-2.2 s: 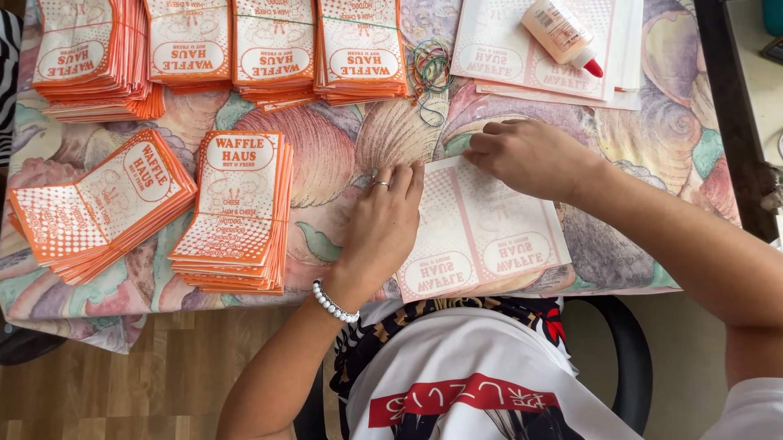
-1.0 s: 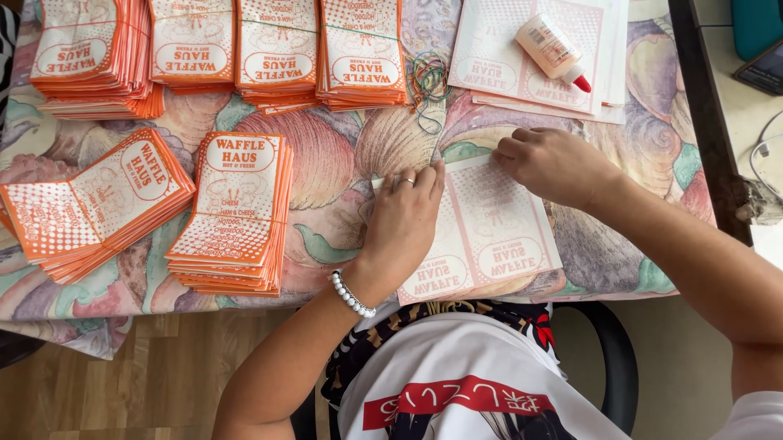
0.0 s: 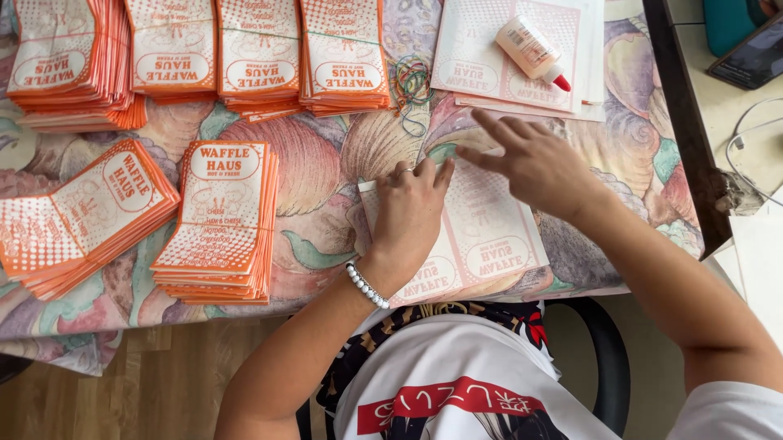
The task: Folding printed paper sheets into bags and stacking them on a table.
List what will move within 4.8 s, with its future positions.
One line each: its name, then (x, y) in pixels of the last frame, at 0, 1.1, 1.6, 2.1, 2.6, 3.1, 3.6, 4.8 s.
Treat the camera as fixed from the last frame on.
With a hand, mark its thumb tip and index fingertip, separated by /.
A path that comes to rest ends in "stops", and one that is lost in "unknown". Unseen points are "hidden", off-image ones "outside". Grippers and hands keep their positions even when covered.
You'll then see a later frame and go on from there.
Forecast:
orange and white printed paper bag sheet: (455, 230) (463, 233) (463, 231) (474, 155) (443, 142) (440, 146) (449, 153) (438, 232)
left hand: (428, 197)/(449, 163) (465, 161)/(458, 144) (464, 157)/(460, 155) (403, 133)/(394, 144) (357, 154)/(370, 149) (350, 158)/(368, 151) (358, 171)/(382, 186) (369, 204)/(363, 174)
right hand: (518, 156)/(463, 150) (527, 160)/(501, 153) (557, 152)/(535, 104) (507, 101)/(545, 1) (482, 103)/outside (471, 135)/(517, 55) (484, 142)/(569, 32) (365, 166)/(365, 161)

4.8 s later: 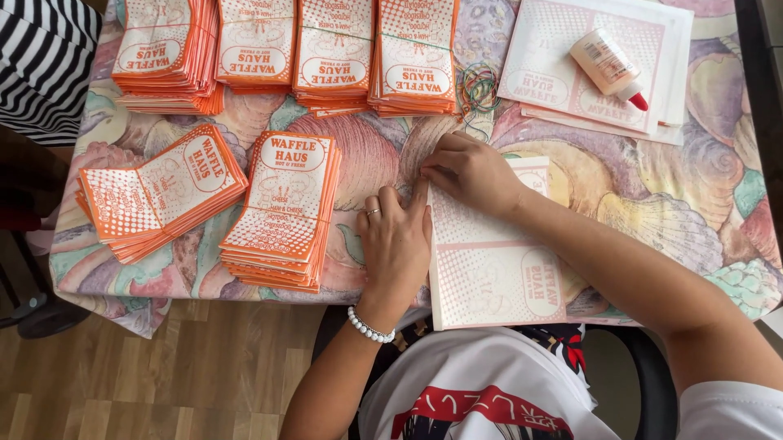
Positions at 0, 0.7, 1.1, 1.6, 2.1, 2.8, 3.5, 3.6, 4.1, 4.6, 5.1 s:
left hand: (427, 209)/(424, 179) (427, 210)/(424, 177) (427, 213)/(429, 178) (424, 213)/(424, 181) (427, 212)/(425, 181) (427, 217)/(427, 185) (455, 205)/(472, 164) (453, 208)/(466, 167) (463, 213)/(472, 172) (468, 212)/(486, 173) (470, 211)/(486, 175)
right hand: (425, 171)/(425, 166) (436, 178)/(430, 175) (441, 183)/(439, 184) (455, 182)/(459, 187) (453, 183)/(451, 184) (467, 181)/(465, 186) (500, 177)/(504, 183) (506, 178)/(509, 182) (534, 182)/(537, 183) (541, 187)/(533, 180) (540, 186)/(518, 172)

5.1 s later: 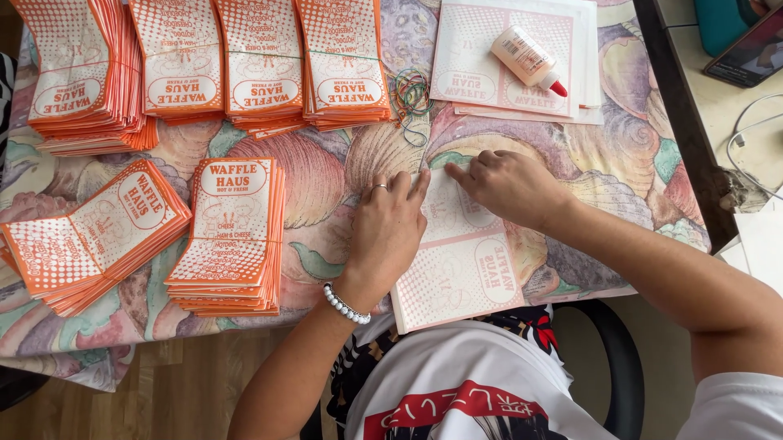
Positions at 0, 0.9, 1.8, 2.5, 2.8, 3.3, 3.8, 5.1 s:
orange and white printed paper bag sheet: (451, 242) (451, 243) (466, 223) (481, 200) (495, 224) (464, 254) (444, 213) (418, 267)
left hand: (417, 211)/(428, 175) (419, 214)/(428, 177) (429, 186)/(408, 168) (403, 219)/(404, 207) (411, 219)/(408, 206) (396, 214)/(399, 222) (369, 230)/(368, 169) (399, 223)/(333, 140)
right hand: (481, 179)/(458, 168) (505, 171)/(478, 171) (473, 207)/(484, 132) (497, 192)/(518, 161) (516, 192)/(530, 146) (574, 236)/(524, 150) (453, 224)/(456, 136) (459, 254)/(474, 250)

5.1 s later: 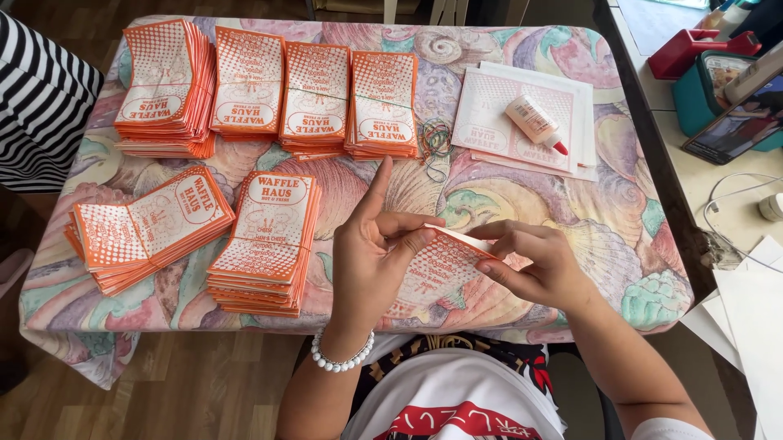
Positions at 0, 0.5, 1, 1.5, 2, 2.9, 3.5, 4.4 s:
orange and white printed paper bag sheet: (440, 269) (438, 272) (436, 272) (459, 285) (453, 239) (442, 227) (441, 229) (435, 228)
left hand: (429, 229)/(385, 157) (422, 231)/(378, 167) (432, 237)/(397, 174) (427, 229)/(428, 207) (391, 227)/(398, 218) (403, 248)/(416, 225) (399, 256)/(411, 227) (398, 258)/(411, 226)
right hand: (475, 263)/(488, 262) (475, 270)/(486, 243) (474, 252)/(478, 238) (486, 235)/(492, 196) (421, 270)/(425, 249) (443, 260)/(436, 256) (433, 253)/(426, 247) (461, 255)/(451, 244)

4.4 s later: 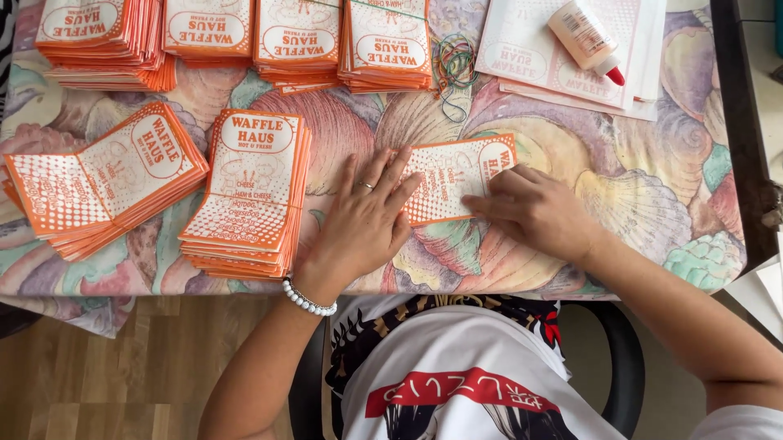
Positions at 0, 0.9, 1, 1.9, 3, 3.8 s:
orange and white printed paper bag sheet: (449, 180) (458, 178) (455, 179) (331, 67) (251, 144) (246, 182)
left hand: (404, 216)/(420, 176) (404, 217)/(418, 176) (406, 217)/(417, 176) (234, 198)/(242, 179) (237, 194)/(230, 197) (242, 194)/(236, 198)
right hand: (479, 212)/(467, 199) (491, 161)/(488, 141) (502, 155)/(498, 140) (368, 73)/(375, 54) (261, 135)/(253, 74) (239, 158)/(242, 120)

